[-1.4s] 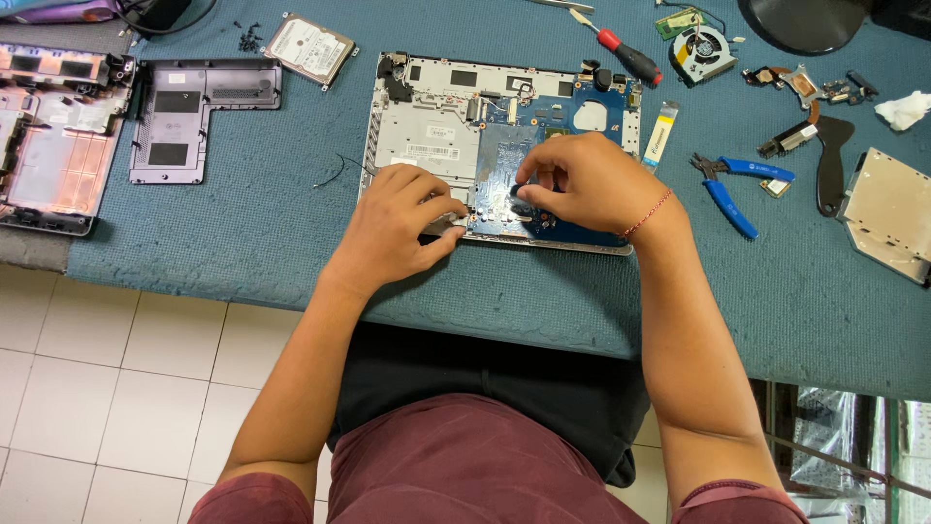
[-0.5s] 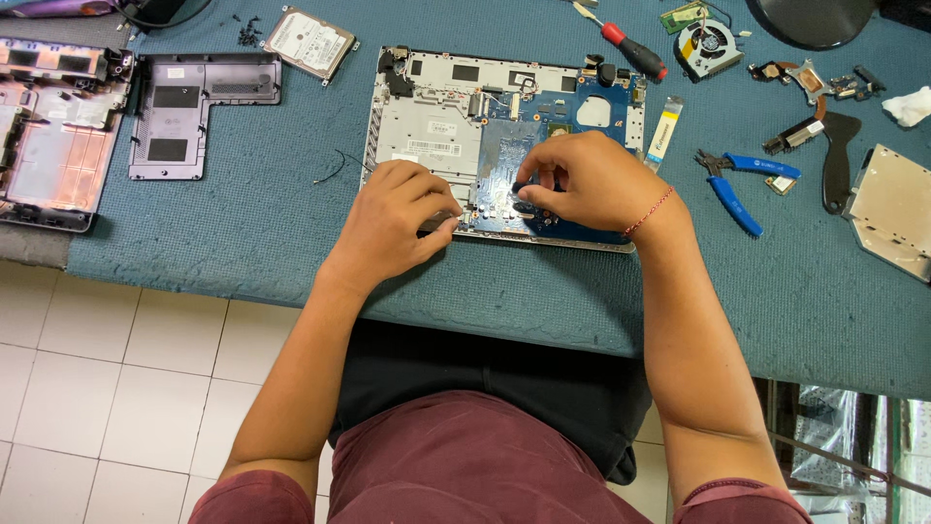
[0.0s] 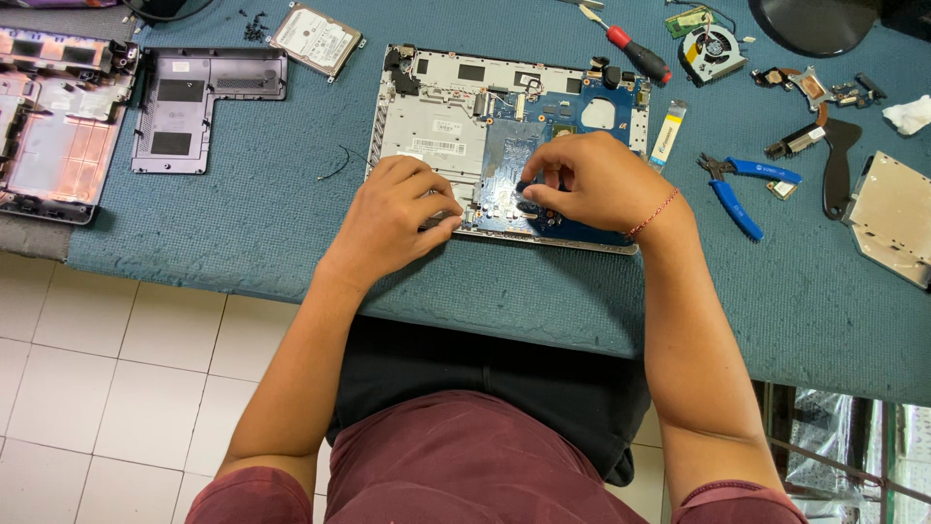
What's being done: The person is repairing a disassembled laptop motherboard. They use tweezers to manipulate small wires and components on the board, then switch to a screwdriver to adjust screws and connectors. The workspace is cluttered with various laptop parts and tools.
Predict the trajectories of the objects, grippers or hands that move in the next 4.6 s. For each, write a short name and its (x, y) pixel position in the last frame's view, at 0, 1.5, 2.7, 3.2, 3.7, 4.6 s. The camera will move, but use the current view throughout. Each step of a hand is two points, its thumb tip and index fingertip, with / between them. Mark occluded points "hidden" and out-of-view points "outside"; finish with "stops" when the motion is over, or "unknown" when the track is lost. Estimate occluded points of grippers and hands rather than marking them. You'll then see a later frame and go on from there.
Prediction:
right hand: (533, 194)/(528, 183) (536, 193)/(529, 183) (479, 224)/(482, 217) (482, 220)/(472, 215) (572, 172)/(566, 152) (560, 178)/(554, 169)

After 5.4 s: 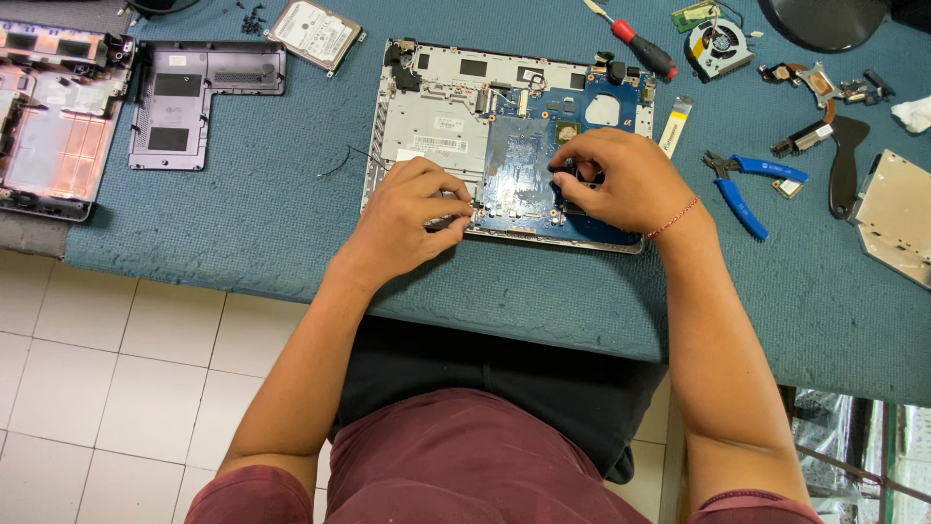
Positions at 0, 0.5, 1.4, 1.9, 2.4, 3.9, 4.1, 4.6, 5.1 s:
thin black wire: (374, 159) (435, 170) (495, 139) (517, 125) (479, 167) (446, 198) (438, 189) (399, 176) (391, 165)
left hand: (466, 215)/(467, 218) (366, 184)/(397, 144) (456, 108)/(457, 87) (420, 193)/(452, 96) (413, 212)/(465, 120) (406, 228)/(472, 137) (410, 228)/(470, 136) (401, 230)/(474, 141) (417, 218)/(469, 136)
right hand: (559, 176)/(556, 165) (564, 176)/(558, 165) (473, 168)/(471, 170) (478, 167)/(481, 161) (474, 169)/(487, 162) (440, 197)/(475, 198) (448, 190)/(433, 182) (436, 209)/(436, 199) (432, 218)/(431, 216)

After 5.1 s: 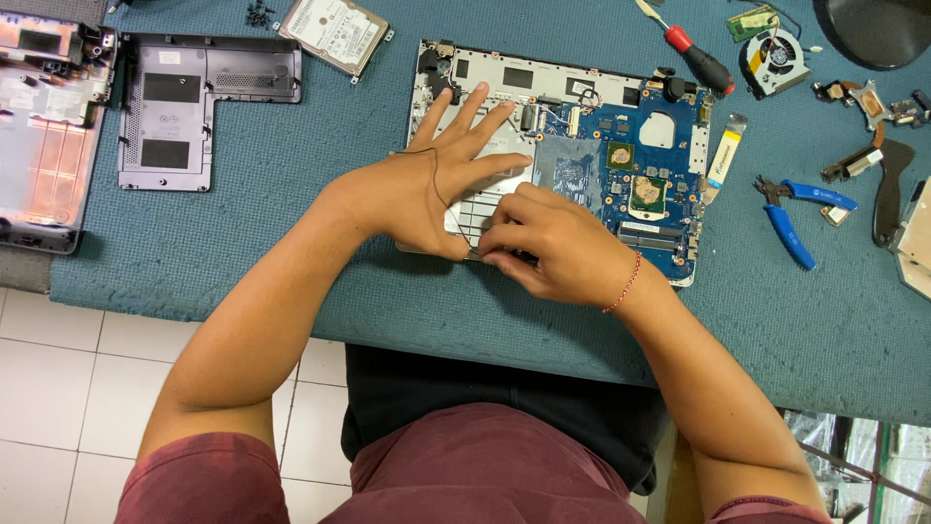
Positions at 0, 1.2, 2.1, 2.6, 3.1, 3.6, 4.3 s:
thin black wire: (441, 196) (437, 196) (454, 191) (459, 190) (463, 186) (462, 195) (452, 209)
left hand: (462, 248)/(527, 164) (469, 251)/(522, 166) (482, 256)/(530, 166) (481, 256)/(527, 169) (481, 252)/(522, 174) (496, 256)/(527, 171) (500, 260)/(536, 167)
right hand: (486, 256)/(485, 253) (492, 252)/(487, 249) (500, 249)/(505, 247) (499, 230)/(507, 226) (507, 228)/(507, 228) (511, 235)/(512, 233) (506, 235)/(510, 232)

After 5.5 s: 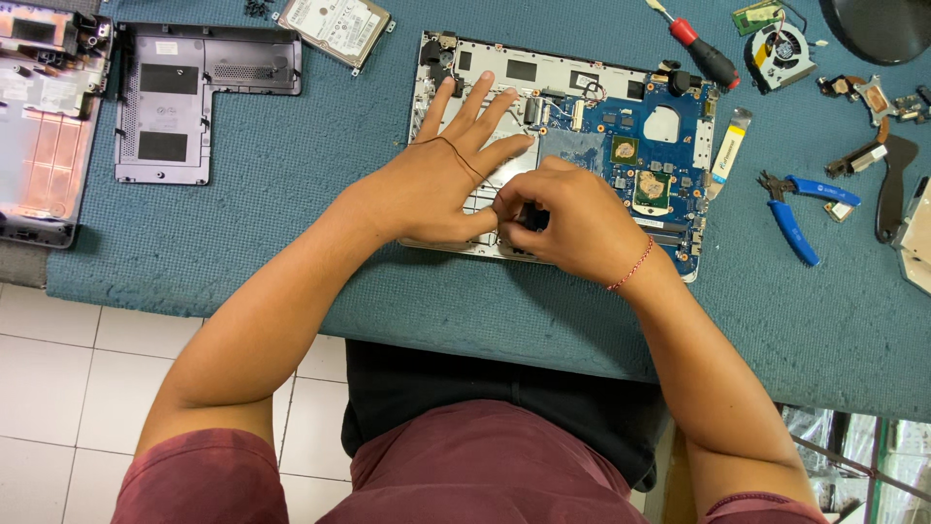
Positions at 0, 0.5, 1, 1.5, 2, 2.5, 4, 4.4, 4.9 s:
thin black wire: (474, 172) (472, 177) (455, 190) (474, 175) (470, 181) (498, 161) (502, 153) (519, 151) (503, 162)
left hand: (486, 215)/(530, 145) (495, 230)/(533, 151) (494, 231)/(532, 148) (490, 224)/(533, 148) (496, 237)/(534, 158) (488, 249)/(540, 152) (493, 225)/(532, 150) (490, 224)/(533, 152) (491, 216)/(527, 147)
right hand: (509, 230)/(502, 219) (509, 236)/(507, 224) (505, 233)/(506, 209) (518, 229)/(520, 207) (514, 227)/(523, 201) (509, 211)/(510, 192) (517, 209)/(516, 212) (515, 202)/(521, 197) (518, 198)/(513, 199)

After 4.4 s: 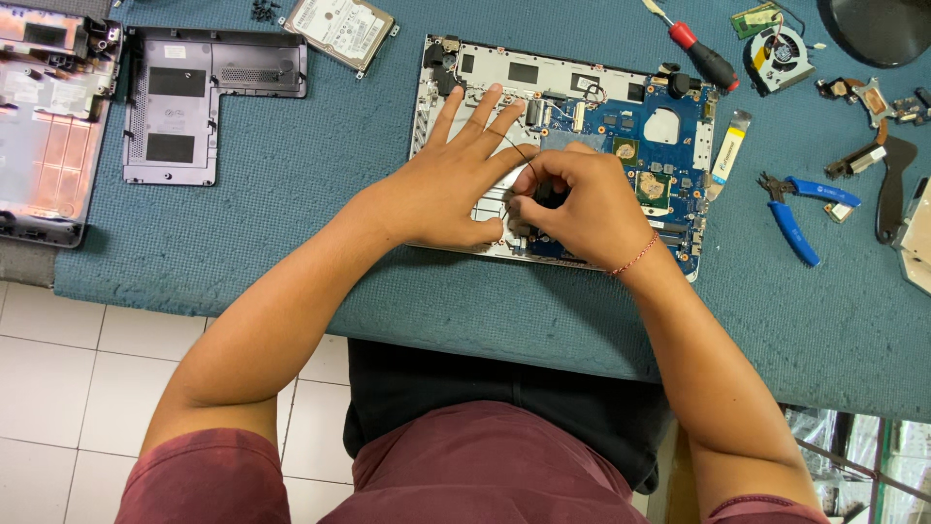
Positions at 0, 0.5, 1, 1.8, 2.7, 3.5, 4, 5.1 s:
thin black wire: (521, 153) (504, 164) (490, 167) (510, 170) (511, 161) (511, 161) (511, 161) (502, 204)
metal tweezers: hidden hidden hidden hidden outside outside (577, 123) (539, 199)
left hand: (492, 225)/(534, 154) (493, 217)/(528, 149) (503, 211)/(532, 136) (513, 192)/(509, 178) (491, 143)/(497, 90) (468, 83)/(463, 39) (501, 138)/(503, 106) (521, 188)/(515, 164)
right hand: (517, 203)/(522, 198) (520, 200)/(515, 200) (515, 196)/(512, 196) (509, 177)/(528, 164) (853, 97)/(850, 97) outside (575, 146)/(580, 144) (527, 214)/(527, 206)

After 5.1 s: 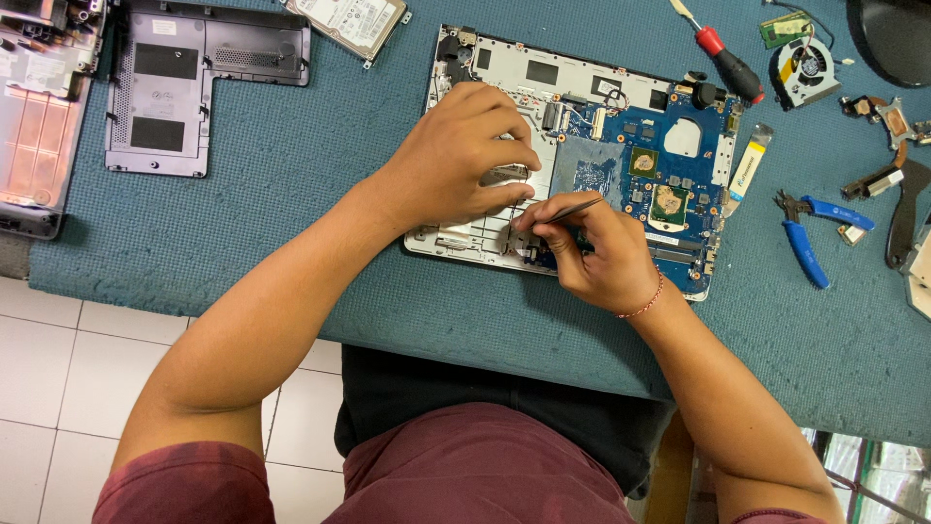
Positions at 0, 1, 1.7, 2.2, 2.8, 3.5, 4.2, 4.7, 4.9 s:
metal tweezers: (561, 214) (565, 214) (576, 204) (564, 211) (583, 188) (577, 200) (588, 195) (612, 183) (619, 181)
left hand: (535, 194)/(532, 169) (535, 185)/(522, 174) (525, 178)/(525, 175) (524, 179)/(525, 176) (521, 189)/(511, 180) (518, 190)/(509, 180) (520, 193)/(511, 183) (502, 210)/(498, 200) (503, 212)/(501, 205)
right hand: (541, 223)/(543, 216) (545, 223)/(546, 217) (551, 215)/(555, 208) (545, 218)/(545, 211) (564, 197)/(567, 192) (556, 205)/(557, 202) (565, 199)/(570, 197) (581, 187)/(590, 185) (584, 183)/(594, 180)

